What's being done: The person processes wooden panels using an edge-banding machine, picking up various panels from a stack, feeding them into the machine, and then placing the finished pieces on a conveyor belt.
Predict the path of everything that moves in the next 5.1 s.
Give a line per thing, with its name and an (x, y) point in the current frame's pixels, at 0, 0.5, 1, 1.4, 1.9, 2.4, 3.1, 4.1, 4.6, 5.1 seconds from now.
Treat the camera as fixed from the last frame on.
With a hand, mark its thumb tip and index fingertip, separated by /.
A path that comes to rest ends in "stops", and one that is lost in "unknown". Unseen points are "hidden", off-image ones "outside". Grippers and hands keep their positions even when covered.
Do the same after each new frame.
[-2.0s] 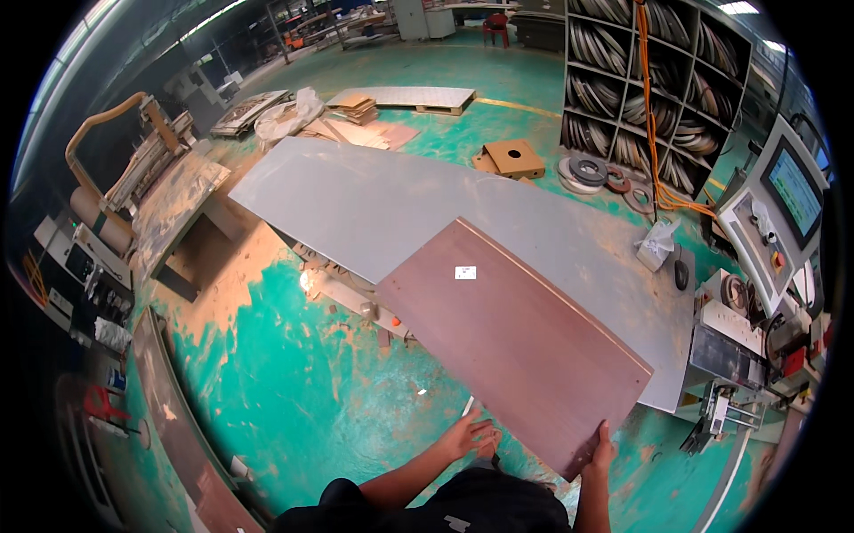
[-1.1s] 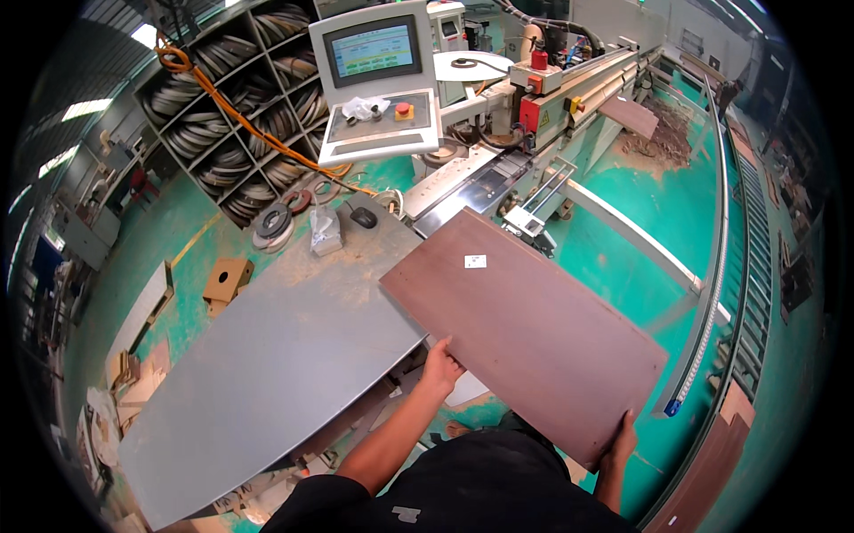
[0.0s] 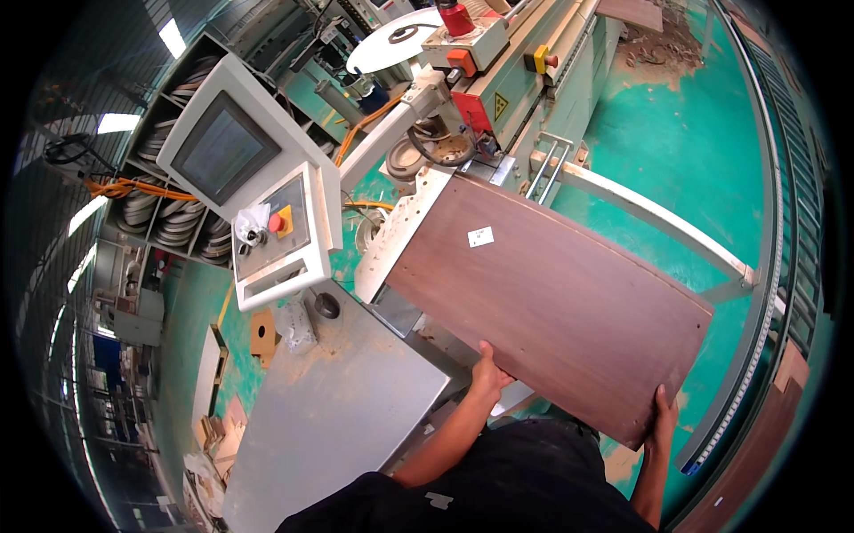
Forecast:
large brown wooden panel: (547, 300) (620, 226) (689, 226) (737, 234) (737, 234) (737, 234) (737, 234) hidden hidden hidden
left hand: (483, 340)/(505, 347) (517, 273)/(534, 282) (539, 204)/(562, 215) (627, 263)/(618, 284) (635, 466)/(618, 465) (646, 507)/(636, 505) (719, 485)/(710, 491) (725, 451)/(716, 454) (729, 452)/(719, 451) (745, 437)/(734, 441)
right hand: (664, 388)/(663, 378) (691, 320)/(688, 316) (678, 315)/(664, 328) (567, 462)/(561, 458) (515, 485)/(515, 478) (552, 509)/(553, 510) outside (730, 477)/(737, 479) (725, 476)/(731, 476) (722, 480)/(735, 477)

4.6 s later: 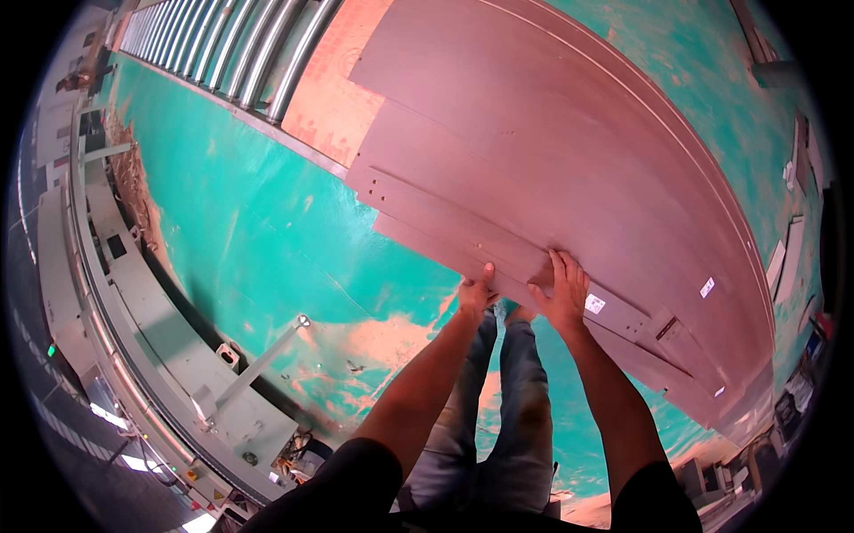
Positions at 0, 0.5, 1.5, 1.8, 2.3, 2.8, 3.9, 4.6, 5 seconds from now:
brown wooden plank with white label: (514, 273) (509, 280) (426, 304) (375, 457) outside outside outside outside outside
long narrow brown wooden strip: (520, 253) (515, 270) (453, 284) (391, 418) outside outside outside outside outside
left hand: (488, 262)/(489, 269) (460, 231)/(468, 249) (464, 312)/(482, 299) (412, 446)/(451, 414) outside/(386, 532) outside outside outside outside/(296, 527)
right hand: (536, 287)/(556, 252) (538, 304)/(558, 256) (547, 380)/(559, 333) (528, 510)/(528, 483) outside outside outside outside outside/(289, 530)

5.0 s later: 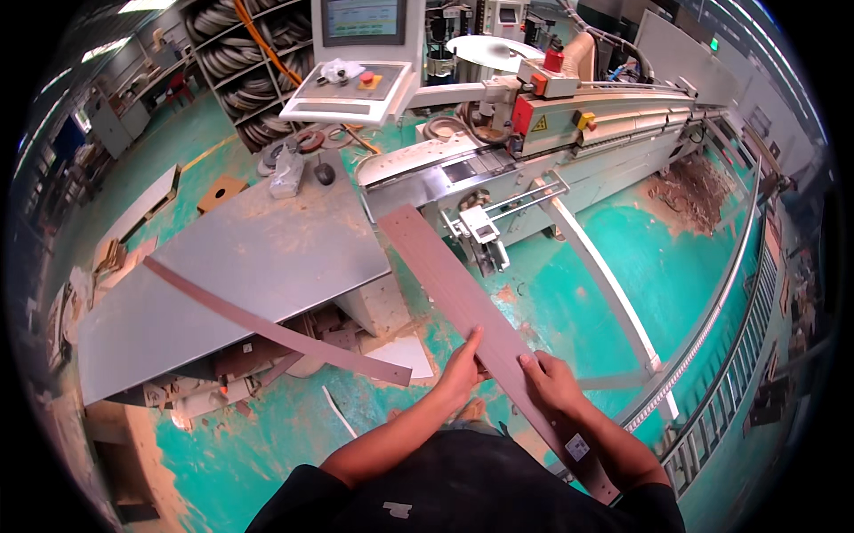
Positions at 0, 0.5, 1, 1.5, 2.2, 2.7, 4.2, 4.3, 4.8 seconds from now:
brown wooden plank with white label: (496, 344) (560, 225) (525, 156) (536, 150) (585, 149) (626, 133) stops
long narrow brown wooden strip: (260, 326) (260, 326) (260, 326) (260, 326) (260, 326) (260, 326) (292, 283) (301, 279) (331, 274)
metal sliding feed guide: (480, 229) (480, 229) (480, 229) (480, 229) (480, 229) (485, 233) (491, 230) (494, 227) (485, 212)
left hand: (476, 326)/(493, 334) (473, 219)/(483, 233) (465, 201)/(472, 220) (484, 197)/(491, 216) (536, 180)/(543, 198) (494, 199)/(494, 206) (306, 263)/(322, 278) (331, 259)/(347, 267) (442, 267)/(451, 267)
right hand: (526, 358)/(532, 368) (544, 291)/(546, 306) (535, 258)/(540, 277) (552, 251)/(555, 270) (595, 232)/(601, 249) (577, 205)/(577, 199) (525, 197)/(527, 201) (518, 199)/(523, 199) (415, 249)/(410, 245)

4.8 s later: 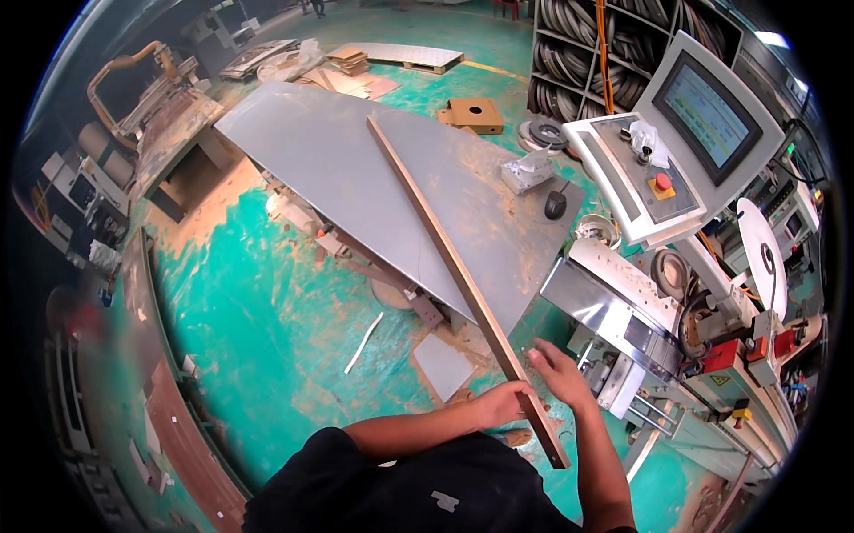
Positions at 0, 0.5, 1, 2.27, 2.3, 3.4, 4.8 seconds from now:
long narrow brown wooden strip: (467, 286) (465, 293) (539, 408) (583, 455) (582, 455) (622, 412) outside
metal sliding feed guide: (611, 380) (611, 380) (611, 380) (614, 382) (614, 382) (663, 386) (637, 413)
left hand: (531, 388)/(537, 395) (463, 331)/(484, 347) (544, 374)/(548, 399) (626, 382)/(606, 375) (626, 381)/(606, 375) (636, 387)/(618, 391) (618, 361)/(610, 373)
right hand: (534, 356)/(538, 343) (523, 448)/(548, 429) (559, 518)/(544, 522) (556, 497)/(543, 508) (556, 497)/(543, 508) (639, 395)/(623, 413) (531, 504)/(530, 510)

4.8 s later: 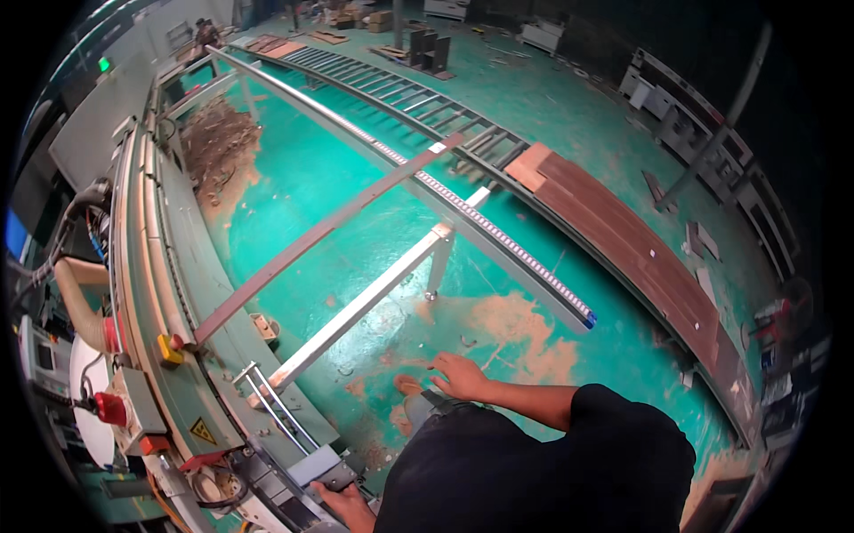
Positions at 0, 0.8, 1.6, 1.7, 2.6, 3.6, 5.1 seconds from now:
shorter brown wooden plank with white label: (683, 304) (683, 304) (683, 304) (683, 304) (677, 297) (653, 281) (406, 411)
metal sliding feed guide: (324, 472) hidden hidden hidden hidden (637, 428) (328, 479)
left hand: (312, 484)/(318, 469) (498, 407)/(491, 416) (602, 299)/(597, 311) (618, 283)/(614, 294) (660, 329)/(657, 339) (668, 328)/(656, 331) (333, 475)/(345, 477)
right hand: (435, 380)/(434, 369) (619, 400)/(616, 400) (670, 360)/(669, 362) (674, 354)/(674, 355) (660, 309)/(662, 298) (697, 237)/(686, 242) (493, 372)/(503, 367)

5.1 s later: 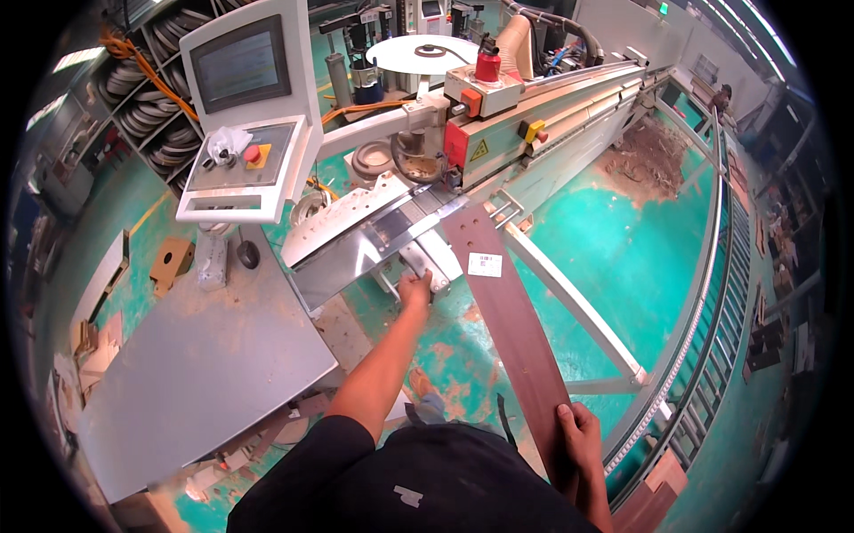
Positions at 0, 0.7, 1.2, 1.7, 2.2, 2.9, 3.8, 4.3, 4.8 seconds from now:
shorter brown wooden plank with white label: (520, 333) (465, 293) (451, 285) (490, 277) (546, 263) (616, 242) stops
metal sliding feed guide: (427, 263) (420, 290) (420, 290) (420, 290) (420, 290) (420, 290) hidden hidden hidden
left hand: (428, 269)/(423, 280) (435, 292)/(442, 297) (418, 259)/(429, 275) (455, 238)/(468, 256) (486, 210)/(494, 228) (504, 347)/(497, 357) (580, 486)/(591, 469) (581, 523)/(583, 514) outside
right hand: (564, 407)/(561, 420) (506, 326)/(517, 345) (497, 316)/(507, 334) (532, 290)/(543, 307) (559, 256)/(563, 275) (483, 458)/(479, 458) outside outside outside

